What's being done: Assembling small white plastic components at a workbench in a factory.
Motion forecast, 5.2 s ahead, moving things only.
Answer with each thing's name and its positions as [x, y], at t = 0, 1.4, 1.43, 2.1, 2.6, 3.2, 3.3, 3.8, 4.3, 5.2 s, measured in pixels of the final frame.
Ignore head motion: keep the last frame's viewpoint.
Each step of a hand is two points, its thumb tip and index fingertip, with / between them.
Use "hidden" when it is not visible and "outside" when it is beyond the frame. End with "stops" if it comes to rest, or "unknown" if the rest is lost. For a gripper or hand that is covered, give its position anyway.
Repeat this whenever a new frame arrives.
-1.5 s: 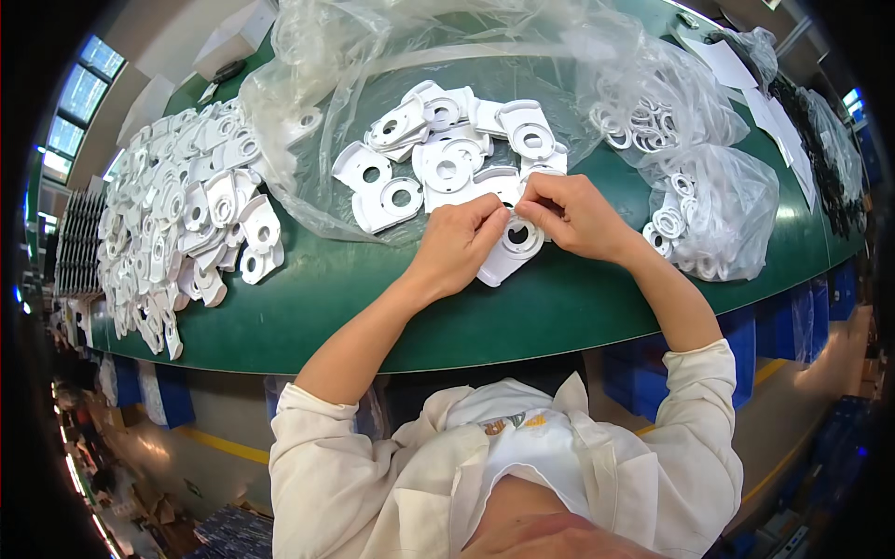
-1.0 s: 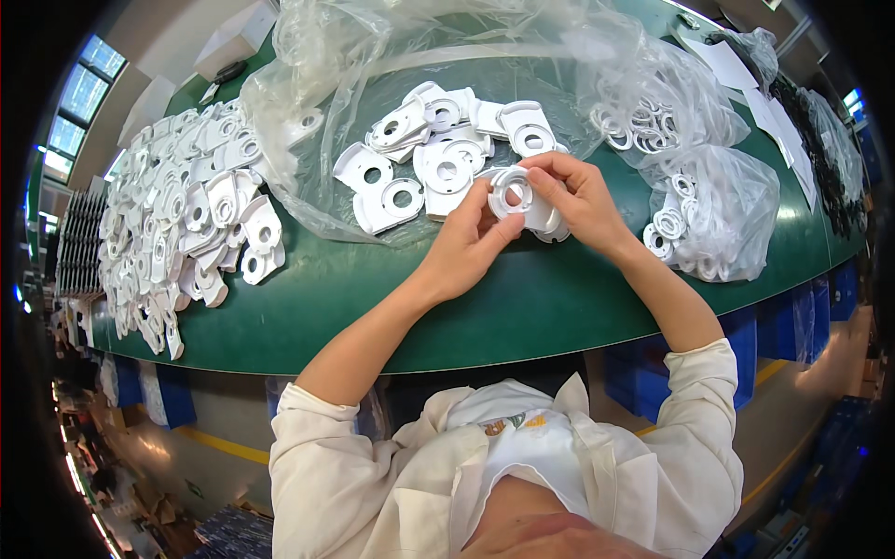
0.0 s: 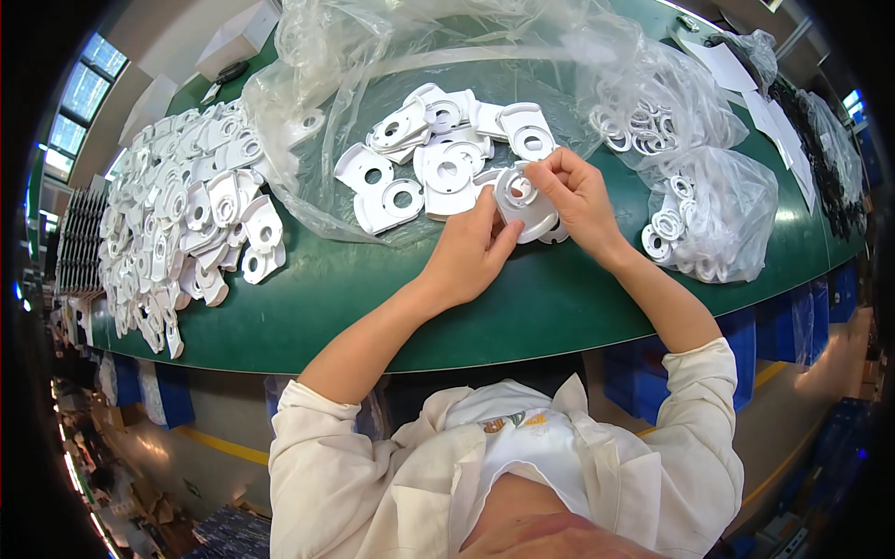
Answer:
white plastic plate with hole: [526, 201] [278, 117] [278, 117] hidden hidden hidden hidden hidden hidden hidden
white plastic plate with hole: [449, 176] [449, 176] [449, 176] [448, 183] [472, 185] [516, 230] [514, 231] [497, 219] [498, 206] [511, 212]
small white ring insert: hidden hidden hidden [579, 204] [588, 213] [524, 208] [528, 204] [500, 199] [500, 195] [511, 195]
white C-shaped clip ring: hidden hidden hidden hidden hidden hidden hidden [605, 132] [647, 96] [512, 191]
left hand: [518, 223]/[506, 203] [279, 129]/[277, 113] [271, 133]/[263, 122] [467, 210]/[444, 158] [448, 181]/[482, 158] [519, 207]/[536, 195] [515, 210]/[531, 196] [493, 197]/[514, 190] [496, 203]/[510, 188] [513, 220]/[520, 185]
right hand: [532, 170]/[535, 180] [652, 203]/[652, 183] [656, 207]/[655, 187] [612, 201]/[618, 187] [591, 208]/[589, 190] [540, 204]/[538, 191] [545, 183]/[543, 173] [617, 143]/[621, 136] [668, 99]/[665, 82] [528, 182]/[524, 177]

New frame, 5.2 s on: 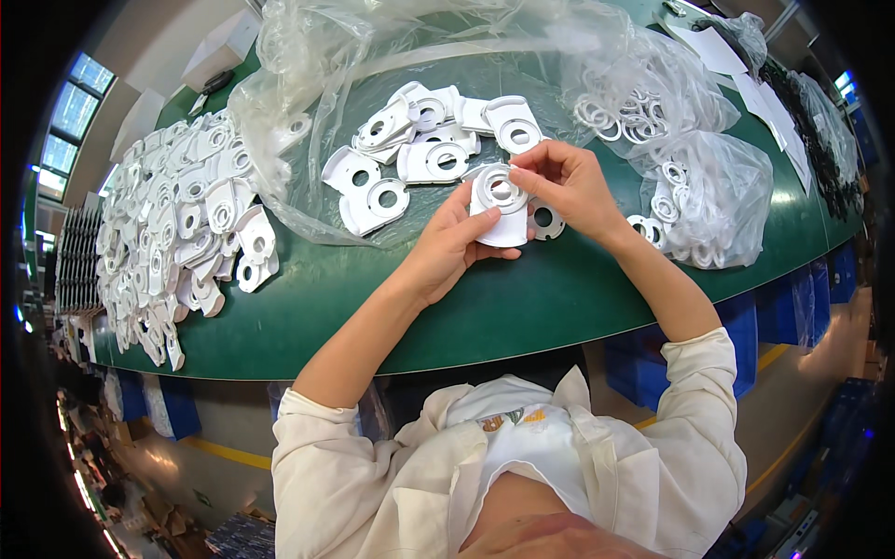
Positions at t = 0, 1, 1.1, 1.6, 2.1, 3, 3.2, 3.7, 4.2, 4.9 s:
white plastic plate with hole: [499, 207] [503, 242] [502, 246] [516, 200] [513, 232] [502, 207] [503, 224] hidden hidden hidden
white plastic plate with hole: [375, 205] [375, 205] [375, 205] [375, 205] [375, 205] [375, 205] [375, 205] [375, 205] [377, 184] [497, 221]
small white ring insert: [499, 190] [510, 229] [509, 232] [505, 199] [499, 227] [499, 192] [501, 209] hidden hidden hidden
small white ring insert: [638, 229] [638, 229] [638, 229] [638, 229] [638, 229] [638, 229] [638, 230] [638, 232] [618, 210] [504, 208]
white C-shaped clip ring: [499, 186] [512, 231] [511, 233] [505, 199] [499, 227] [499, 192] [501, 209] hidden hidden hidden
left hand: [501, 215]/[508, 180] [496, 210]/[487, 220] [495, 211]/[484, 229] [491, 195]/[503, 190] [483, 204]/[473, 218] [494, 225]/[488, 188] [496, 238]/[500, 206] [306, 137]/[275, 125] [391, 210]/[365, 166] [482, 189]/[512, 188]
right hand: [515, 176]/[511, 171] [508, 204]/[510, 202] [507, 205]/[507, 203] [517, 173]/[507, 170] [506, 204]/[510, 205] [514, 199]/[514, 177] [523, 202]/[519, 193] [635, 220]/[632, 196] [622, 213]/[622, 190] [509, 202]/[508, 184]

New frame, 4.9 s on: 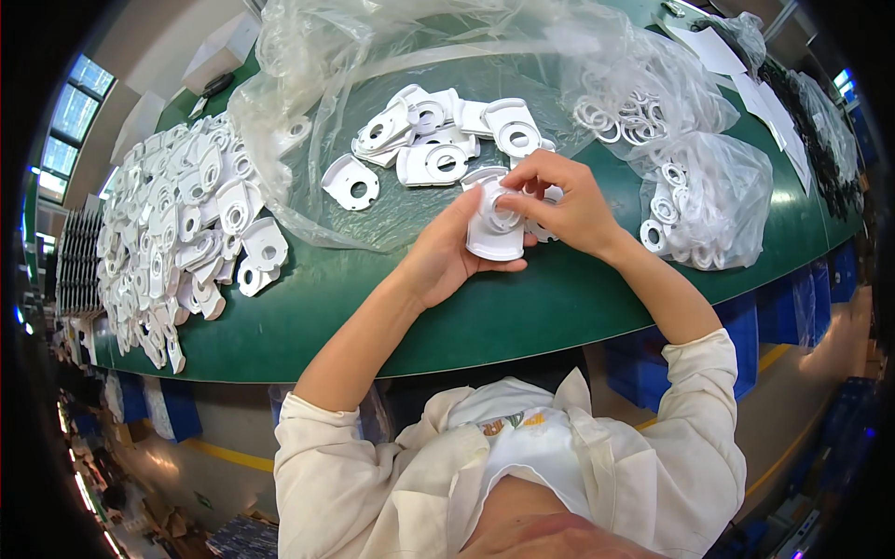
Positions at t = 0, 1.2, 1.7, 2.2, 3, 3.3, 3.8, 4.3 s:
white plastic plate with hole: [496, 224] [482, 207] [484, 207] [487, 206] [500, 212] [500, 219] [498, 221] [502, 233]
small white ring insert: [503, 211] [481, 189] [484, 188] [487, 186] [503, 193] [506, 200] [509, 215] [508, 216]
white C-shaped clip ring: hidden [581, 178] [606, 130] [618, 120] [504, 191] [508, 199] [509, 214] [508, 215]
left hand: [481, 192]/[512, 190] [490, 207]/[496, 186] [492, 216]/[498, 187] [495, 221]/[495, 179] [508, 227]/[510, 178] [506, 223]/[513, 188] [510, 225]/[506, 199] [488, 203]/[486, 216]
right hand: [509, 204]/[508, 187] [576, 164]/[570, 152] [614, 113]/[611, 112] [632, 111]/[618, 103] [523, 174]/[514, 169] [522, 182]/[516, 173] [518, 195]/[512, 192] [509, 202]/[509, 200]

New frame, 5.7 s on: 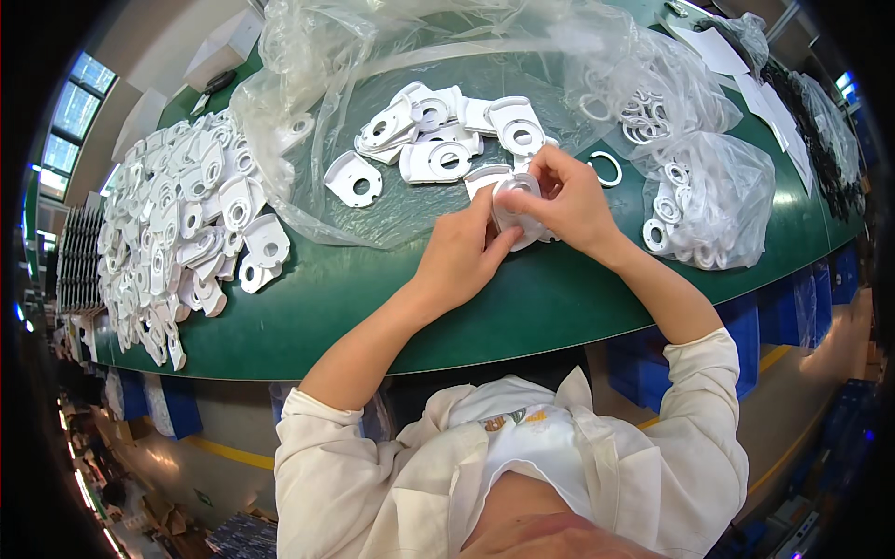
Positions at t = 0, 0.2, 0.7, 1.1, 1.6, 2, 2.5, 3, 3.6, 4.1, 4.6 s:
white plastic plate with hole: [519, 211] [510, 206] [364, 195] [233, 198] stops
white plastic plate with hole: [352, 179] [352, 179] [352, 179] [361, 176] [414, 168] [492, 210] [487, 201] [503, 206] [497, 208] [504, 227] [506, 243]
small white ring insert: hidden hidden hidden [651, 159] [553, 143] [486, 191] [484, 182] [505, 189] [499, 190] [511, 213] [514, 227]
white C-shaped clip ring: [604, 169] [604, 169] [604, 169] [604, 169] [602, 168] [601, 168] [600, 168] [503, 187] [498, 187] [511, 212] [514, 229]
left hand: [512, 229]/[499, 195] [507, 226]/[501, 187] [256, 140]/[241, 131] [382, 194]/[358, 172] [381, 140]/[409, 166] [484, 190]/[500, 190] [500, 209]/[495, 178] [510, 224]/[510, 179] [502, 211]/[505, 179] [505, 210]/[500, 202] [498, 209]/[489, 221]
right hand: [512, 192]/[527, 186] [524, 198]/[521, 181] [668, 160]/[677, 157] [668, 174]/[674, 165] [562, 167]/[562, 155] [536, 178]/[533, 165] [599, 151]/[600, 146] [523, 173]/[525, 173] [515, 187]/[523, 182] [518, 191]/[513, 191] [517, 207]/[527, 207]

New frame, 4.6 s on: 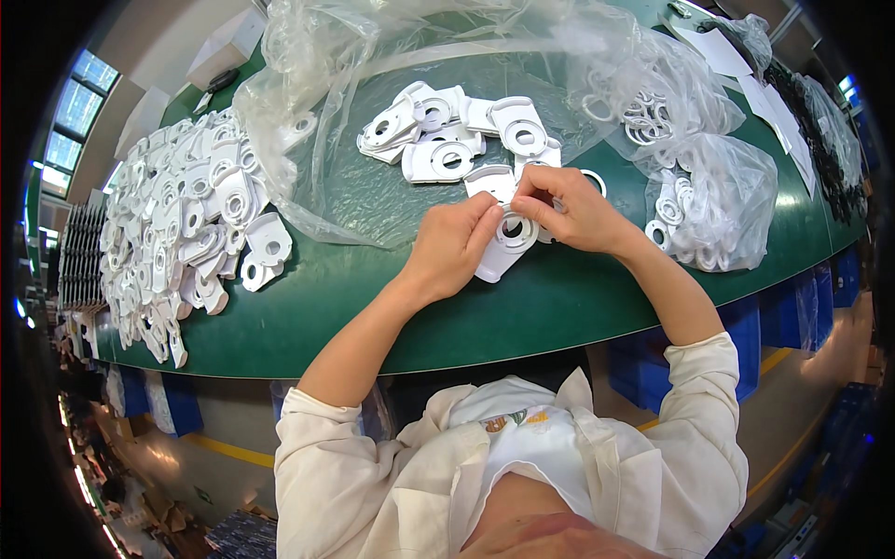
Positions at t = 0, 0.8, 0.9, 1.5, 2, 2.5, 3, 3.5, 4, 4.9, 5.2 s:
white plastic plate with hole: [506, 243] [491, 207] [500, 195] [517, 217] [508, 190] [504, 209] [372, 195] [246, 194] stops
white plastic plate with hole: [438, 161] [438, 161] [438, 161] [438, 161] [438, 161] [438, 161] [438, 161] [442, 162] [482, 202] [487, 195] [500, 205]
small white ring insert: [515, 228] [493, 188] [494, 175] [506, 214] [500, 175] [504, 192] hidden hidden hidden hidden hidden
small white ring insert: hidden hidden hidden hidden hidden hidden [671, 161] [655, 162] [504, 179] [486, 176] [503, 189]
white C-shaped clip ring: [515, 229] [493, 186] [494, 174] [506, 214] [500, 175] [504, 190] hidden hidden hidden hidden hidden
white C-shaped clip ring: [592, 184] [592, 184] [592, 184] [592, 184] [592, 184] [592, 184] [592, 184] [592, 184] [585, 169] [575, 148] [516, 171]
left hand: [498, 210]/[490, 221] [477, 183]/[480, 188] [472, 180]/[476, 180] [492, 198]/[490, 205] [501, 200]/[492, 175] [497, 221]/[497, 172] [256, 149]/[252, 131] [444, 183]/[437, 131] [494, 202]/[488, 171] [484, 189]/[493, 169] [497, 222]/[510, 179]
right hand: [517, 207]/[527, 207] [524, 165]/[513, 173] [524, 167]/[510, 170] [516, 193]/[506, 190] [524, 165]/[514, 165] [527, 201]/[522, 183] [683, 177]/[687, 165] [657, 162]/[669, 154] [524, 193]/[528, 177] [586, 174]/[594, 166] [552, 168]/[548, 159]

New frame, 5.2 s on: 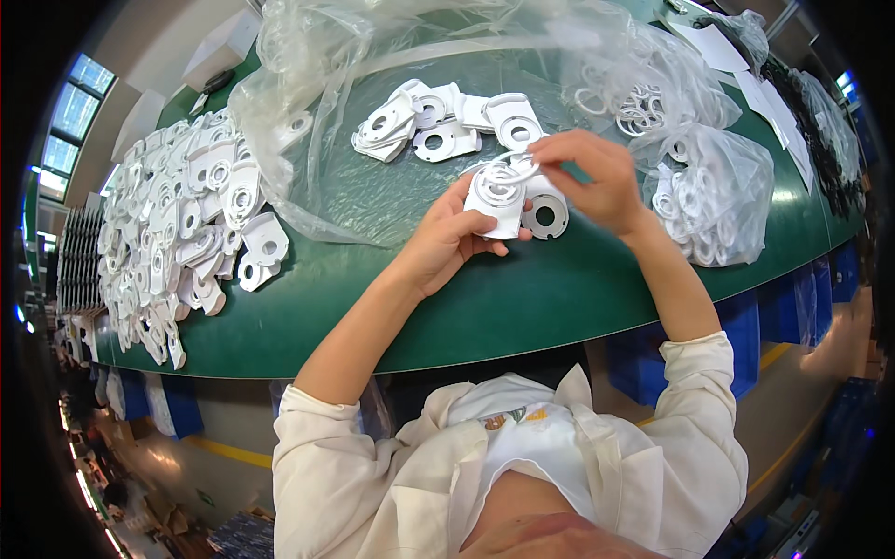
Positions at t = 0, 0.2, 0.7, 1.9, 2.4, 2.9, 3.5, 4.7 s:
white plastic plate with hole: [495, 201] [499, 205] [501, 208] [506, 237] [520, 188] [511, 221] [527, 183] [247, 191]
white plastic plate with hole: [386, 120] [386, 120] [386, 120] [386, 120] [386, 120] [386, 120] [386, 120] [421, 106]
small white ring insert: [499, 186] [503, 188] [507, 191] [513, 222] [510, 182] [498, 216] [524, 179] hidden
white C-shaped clip ring: [512, 168] [504, 186] [507, 188] [513, 223] [508, 182] [498, 216] [524, 178] hidden
left hand: [493, 219]/[505, 176] [494, 224]/[513, 175] [495, 211]/[514, 176] [492, 204]/[486, 208] [500, 194]/[496, 179] [484, 191]/[474, 196] [500, 207]/[500, 201] [433, 119]/[413, 91]
right hand: [548, 163]/[544, 154] [537, 185]/[534, 174] [544, 192]/[534, 177] [512, 195]/[518, 193] [523, 162]/[510, 162] [507, 195]/[501, 191] [511, 184]/[530, 172] [702, 156]/[710, 145]

